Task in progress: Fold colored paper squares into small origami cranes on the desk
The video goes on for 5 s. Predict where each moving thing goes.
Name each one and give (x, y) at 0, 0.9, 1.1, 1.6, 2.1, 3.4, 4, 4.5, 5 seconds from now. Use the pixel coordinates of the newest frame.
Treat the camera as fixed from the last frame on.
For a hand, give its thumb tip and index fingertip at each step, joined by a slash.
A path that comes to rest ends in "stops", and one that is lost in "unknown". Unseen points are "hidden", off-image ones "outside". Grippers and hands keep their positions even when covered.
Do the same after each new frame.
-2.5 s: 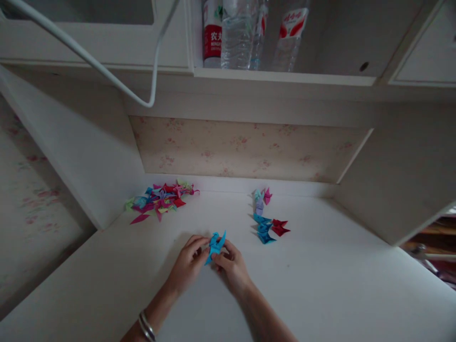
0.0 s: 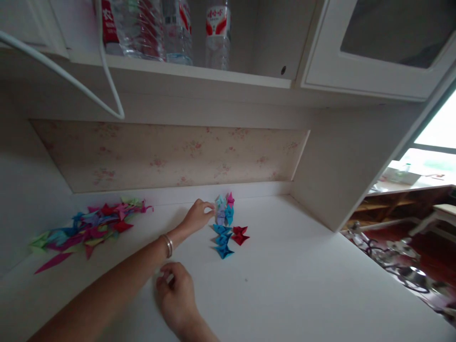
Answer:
dark red paper crane: (121, 226) (121, 226) (121, 226) (121, 226) (121, 226) (121, 226) (122, 227) (123, 228) (155, 262)
left hand: (214, 211)/(215, 210) (131, 275)/(120, 291) (129, 275)/(117, 292) (125, 271)/(115, 291) (126, 271)/(116, 291) (127, 272)/(117, 288) (127, 273)/(118, 286) (128, 274)/(118, 286) (126, 275)/(115, 288)
right hand: (165, 282)/(160, 272) (155, 281)/(156, 280) (152, 283)/(153, 285) (150, 286)/(151, 291) (151, 287)/(152, 291) (146, 277)/(146, 282) (109, 239)/(110, 229) (112, 233)/(121, 231) (158, 261)/(161, 263)

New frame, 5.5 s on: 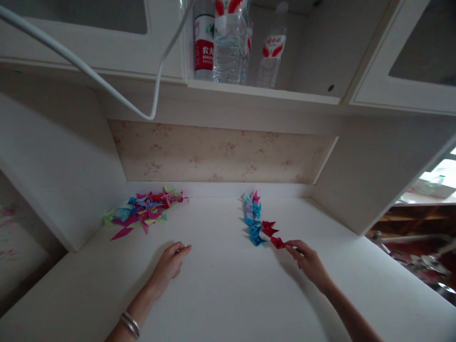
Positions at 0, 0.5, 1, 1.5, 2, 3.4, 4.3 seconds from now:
left hand: (192, 247)/(182, 256) (192, 245)/(181, 255) (192, 247)/(182, 256) (191, 248)/(182, 257) (158, 226)/(153, 231) (153, 223)/(151, 223) unknown
right hand: (287, 246)/(284, 246) (281, 240)/(277, 240) (286, 239)/(284, 233) (238, 258)/(236, 259) (219, 273)/(216, 279) stops

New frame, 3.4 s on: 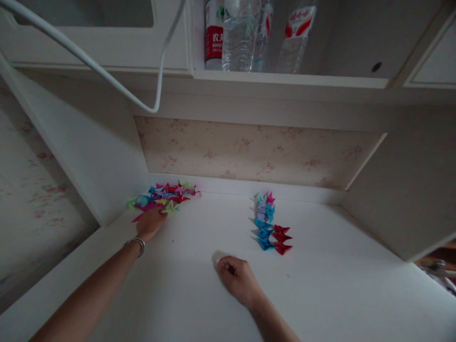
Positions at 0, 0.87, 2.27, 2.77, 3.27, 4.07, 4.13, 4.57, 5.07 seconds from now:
light green paper crane: (169, 207) hidden (308, 235) (298, 234) stops
right hand: (221, 267)/(217, 273) (223, 269)/(218, 275) (223, 275)/(213, 269) (219, 278)/(211, 272) unknown

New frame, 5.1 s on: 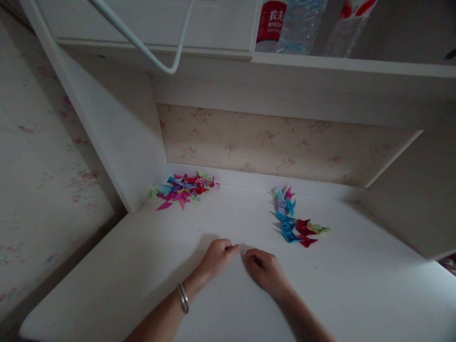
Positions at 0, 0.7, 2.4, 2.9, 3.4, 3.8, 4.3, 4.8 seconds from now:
bright red paper crane: (199, 189) (199, 189) hidden (222, 202) (258, 248) (252, 251) stops
left hand: (240, 245)/(228, 255) (240, 245)/(228, 254) (240, 250)/(240, 260) (240, 247)/(227, 254) (247, 253)/(239, 260) (248, 254)/(244, 264) (246, 251)/(244, 266) (247, 249)/(245, 264)

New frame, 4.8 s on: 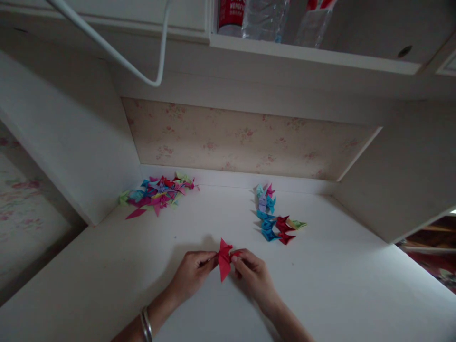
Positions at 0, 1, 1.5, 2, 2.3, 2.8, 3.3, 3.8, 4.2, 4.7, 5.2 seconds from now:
bright red paper crane: (225, 258) (282, 192) stops
light green folded paper triangle: (185, 179) (185, 179) (185, 179) (185, 179) (185, 179) (185, 179) (185, 179) (185, 179) (185, 179) (185, 179) (186, 190)
left hand: (220, 257)/(219, 274) (222, 253)/(212, 267) (222, 253)/(210, 267) (221, 251)/(211, 266) (221, 249)/(212, 266) (220, 253)/(211, 268) (221, 254)/(212, 269) (220, 253)/(211, 267) (197, 231)/(196, 237) (180, 211)/(180, 212) (189, 192)/(184, 196)
right hand: (233, 258)/(229, 263) (286, 192)/(285, 193) (282, 193)/(279, 193) (290, 192)/(288, 190) (283, 207)/(281, 206) (228, 256)/(226, 264) (230, 264)/(227, 272) (230, 265)/(225, 270) (232, 260)/(228, 266) (236, 252)/(232, 257) (236, 253)/(232, 258)

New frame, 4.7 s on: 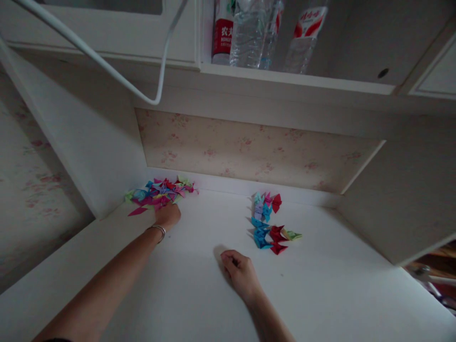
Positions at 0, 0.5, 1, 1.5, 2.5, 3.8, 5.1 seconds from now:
light green folded paper triangle: (185, 181) (185, 193) (209, 204) (244, 235) (220, 247) stops
magenta paper crane: (191, 188) (193, 194) (196, 203) stops
left hand: (177, 212)/(177, 214) (185, 194)/(181, 198) (202, 237)/(203, 228) (226, 274)/(230, 270) (207, 246)/(208, 248) stops
right hand: (223, 255)/(220, 260) (223, 256)/(219, 261) (225, 251)/(221, 255) (238, 243)/(233, 240) (235, 255)/(238, 238) (244, 245)/(246, 239) (250, 243)/(248, 238)

